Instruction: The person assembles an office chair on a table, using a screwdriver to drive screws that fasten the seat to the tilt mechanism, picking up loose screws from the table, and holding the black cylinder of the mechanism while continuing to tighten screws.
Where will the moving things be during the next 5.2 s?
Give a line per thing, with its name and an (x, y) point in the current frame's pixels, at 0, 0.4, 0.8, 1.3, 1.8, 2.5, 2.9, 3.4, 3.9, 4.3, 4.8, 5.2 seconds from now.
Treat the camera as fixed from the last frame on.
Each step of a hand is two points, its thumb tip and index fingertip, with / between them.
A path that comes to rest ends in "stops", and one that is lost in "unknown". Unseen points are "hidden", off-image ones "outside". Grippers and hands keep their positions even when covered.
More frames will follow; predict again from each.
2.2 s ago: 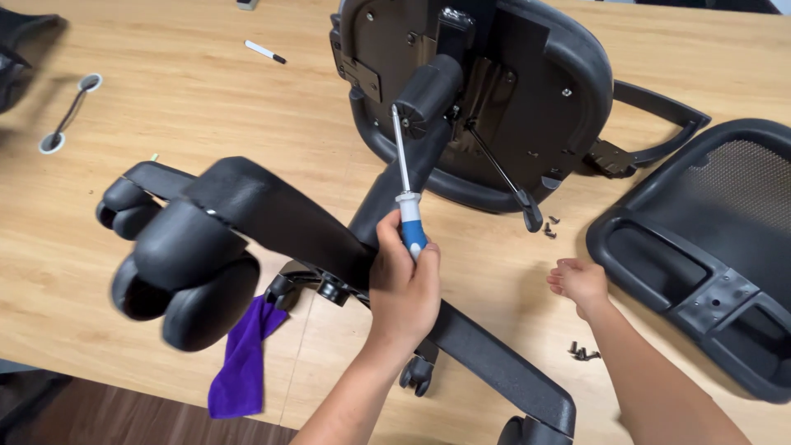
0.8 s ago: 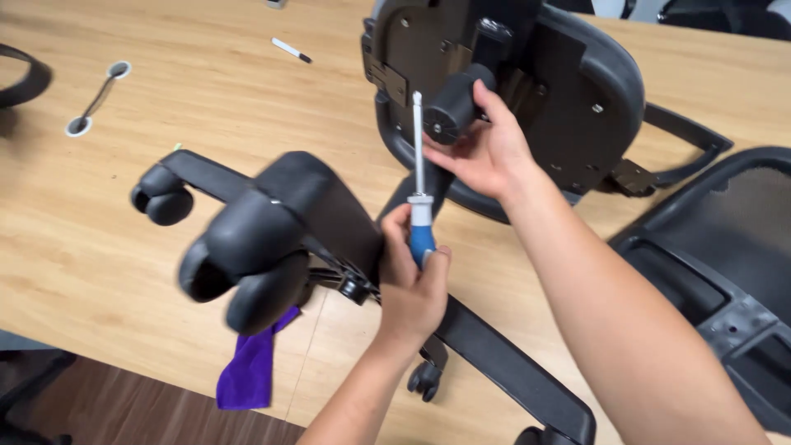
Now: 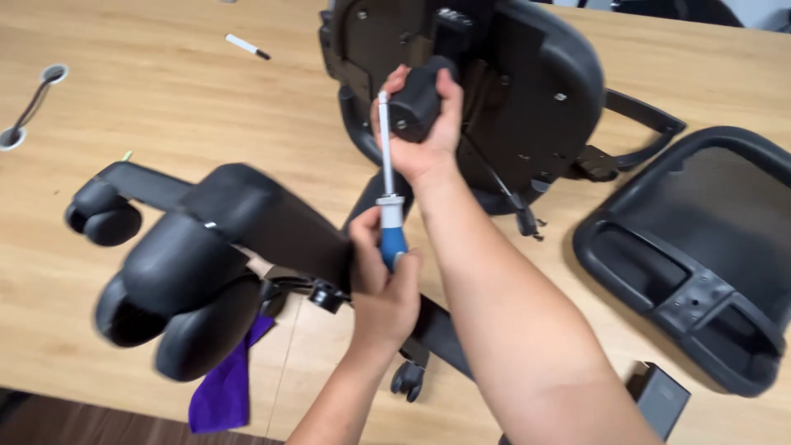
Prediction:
blue-handled screwdriver: (391, 205) (383, 211) (380, 170) (369, 176) (382, 194) (393, 198) (393, 198) (400, 189) (397, 192) (394, 194) (399, 195) (450, 186)
black cylindrical tension knob: (420, 100) (412, 106) (412, 113) (415, 115) (416, 113) (413, 116) (416, 116) (426, 107) (422, 112) (416, 118) stops
black wheeled chair base: (339, 278) (334, 280) (336, 289) (337, 292) (342, 286) (348, 296) (350, 297) (354, 286) (355, 287) (357, 296) (362, 295) (390, 293)
left hand: (412, 249)/(389, 211) (408, 254)/(382, 219) (405, 209)/(383, 170) (395, 206)/(375, 180) (410, 223)/(390, 199) (420, 231)/(405, 207) (420, 233)/(403, 209) (422, 222)/(405, 198) (423, 223)/(404, 198) (423, 224)/(406, 200) (429, 228)/(412, 201) (484, 250)/(449, 197)
right hand: (444, 69)/(408, 70) (400, 65)/(399, 87) (410, 72)/(397, 88) (417, 77)/(403, 90) (429, 71)/(402, 88) (408, 75)/(403, 95) (440, 81)/(411, 80) (443, 74)/(423, 83) (425, 72)/(418, 83) (406, 78)/(451, 95) (405, 81)/(411, 95) (404, 84)/(408, 97)

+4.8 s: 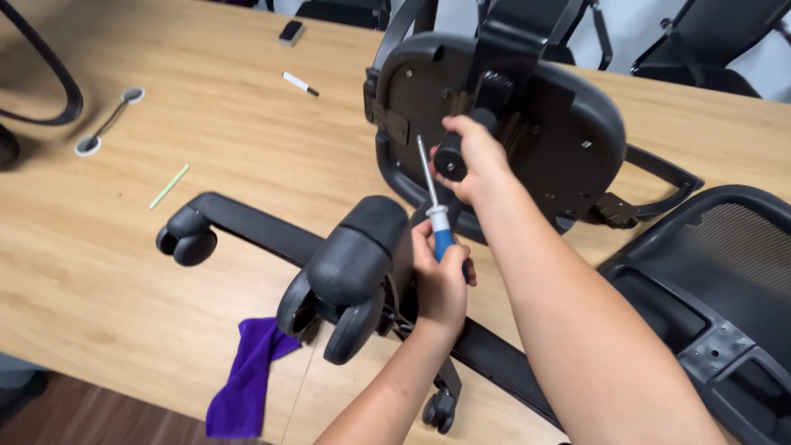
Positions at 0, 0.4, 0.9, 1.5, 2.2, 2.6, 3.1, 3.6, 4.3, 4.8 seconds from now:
blue-handled screwdriver: (438, 216) (493, 208) (419, 36) (429, 131) (418, 134) (415, 132) (416, 132) (410, 134) (417, 132) (421, 135)
black cylindrical tension knob: (461, 148) (460, 151) (472, 140) (482, 132) (474, 137) stops
black wheeled chair base: (395, 307) (418, 306) stops
left hand: (464, 247)/(449, 222) (522, 264)/(491, 218) (432, 106)/(437, 72) (451, 134)/(455, 146) (440, 139)/(441, 123) (432, 122)/(442, 120) (433, 121)/(444, 121) (427, 125)/(438, 126) (437, 124)/(448, 123) (437, 126)/(448, 123)
right hand: (447, 117)/(451, 129) (446, 119)/(448, 131) (457, 112)/(455, 129) (463, 111)/(464, 131) (468, 106)/(462, 124) (472, 113)/(456, 128) (475, 110)/(456, 127) (496, 105)/(459, 112) (500, 108)/(459, 111) (499, 99)/(457, 119)

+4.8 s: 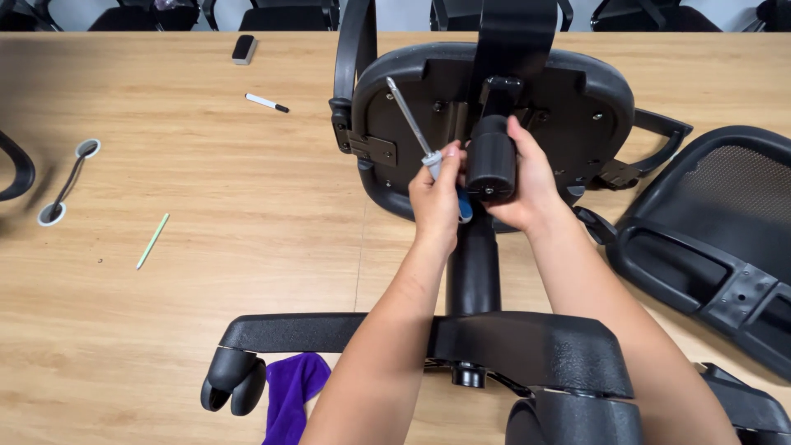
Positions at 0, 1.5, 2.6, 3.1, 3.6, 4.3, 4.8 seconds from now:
blue-handled screwdriver: (434, 162) (419, 166) (414, 166) (414, 167) (413, 165) (419, 165) (435, 162)
left hand: (450, 151)/(458, 144) (435, 151)/(445, 147) (432, 150)/(436, 142) (433, 155)/(442, 147) (429, 152)/(439, 147) (433, 150)/(443, 145) (458, 151)/(460, 146)
right hand: (515, 116)/(471, 141) (493, 116)/(464, 151) (509, 132)/(469, 141) (510, 134)/(464, 144) (512, 143)/(466, 143) (514, 140)/(480, 147) (511, 135)/(481, 143)

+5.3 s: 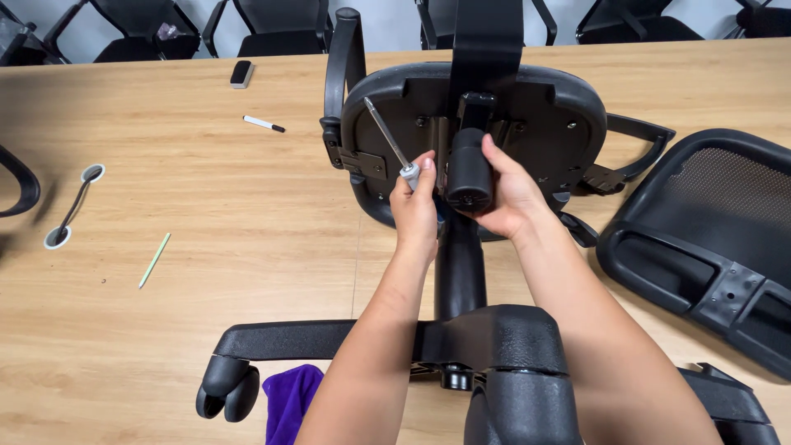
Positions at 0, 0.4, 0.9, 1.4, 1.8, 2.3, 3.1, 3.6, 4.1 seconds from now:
blue-handled screwdriver: (410, 173) (412, 175) (424, 174) (427, 177) (424, 178) (421, 179) (427, 181) stops
left hand: (428, 160)/(434, 153) (432, 165)/(435, 155) (446, 165)/(447, 153) (448, 168)/(447, 156) (445, 169)/(445, 158) (441, 169)/(442, 159) (449, 172)/(451, 168) stops
right hand: (492, 133)/(462, 150) (484, 145)/(459, 152) (487, 138)/(460, 152) (489, 137)/(461, 153) (492, 151)/(465, 158) (495, 151)/(469, 159) (495, 140)/(463, 158) stops

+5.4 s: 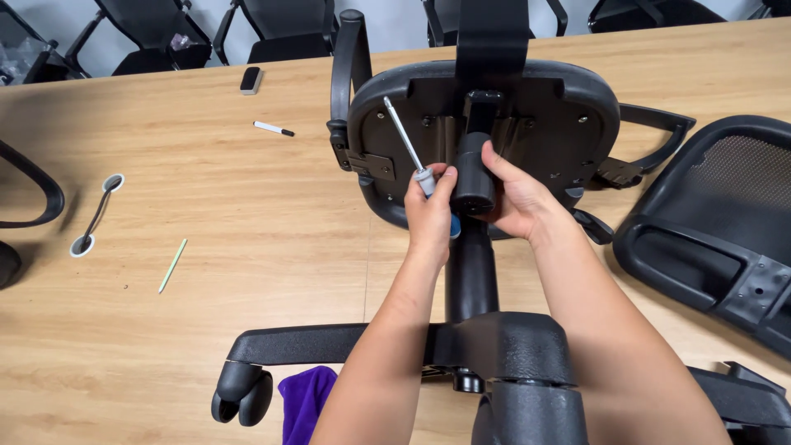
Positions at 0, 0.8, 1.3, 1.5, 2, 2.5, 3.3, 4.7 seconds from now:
blue-handled screwdriver: (424, 178) (426, 176) (442, 175) stops
black cylindrical tension knob: (475, 174) (476, 171) (487, 166) (490, 164) (491, 160) (486, 162) stops
left hand: (451, 169)/(447, 165) (452, 168)/(448, 165) (459, 171)/(462, 161) (468, 155)/(470, 154) (472, 154)/(470, 155) (469, 155)/(465, 155) (463, 157)/(464, 156) (465, 161)/(459, 165)
right hand: (489, 142)/(465, 157) (494, 144)/(474, 160) (494, 136)/(478, 149) (493, 131)/(474, 148) (513, 122)/(484, 138) (515, 132)/(480, 144) (506, 123)/(477, 141) (524, 122)/(507, 144)

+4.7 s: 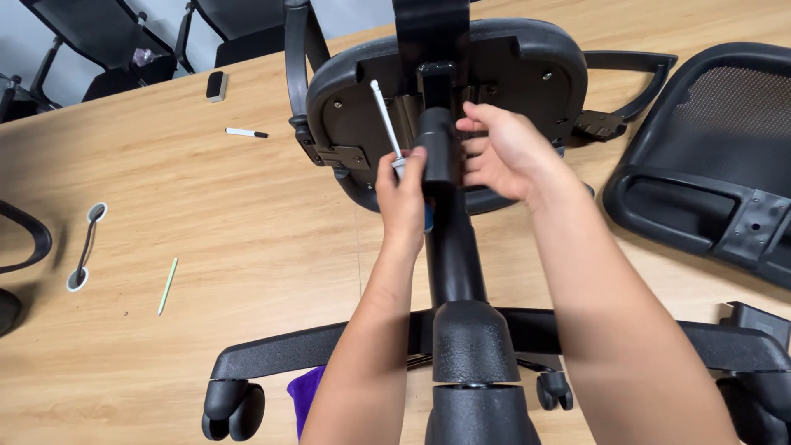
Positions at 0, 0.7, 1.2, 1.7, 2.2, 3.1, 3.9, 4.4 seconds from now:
blue-handled screwdriver: (400, 164) (381, 172) (382, 170) (389, 170) (397, 172) (406, 174) (402, 177) (395, 190)
left hand: (417, 150)/(414, 154) (405, 150)/(396, 160) (405, 158)/(396, 159) (404, 163)/(398, 158) (416, 153)/(413, 165) (412, 159)/(415, 163) (408, 151)/(411, 166) (401, 160)/(394, 177)
right hand: (469, 101)/(456, 126) (457, 124)/(453, 143) (442, 128)/(438, 146) (452, 127)/(449, 143) (456, 126)/(452, 139) (444, 110)/(431, 147) (451, 128)/(441, 141) (433, 128)/(420, 153)

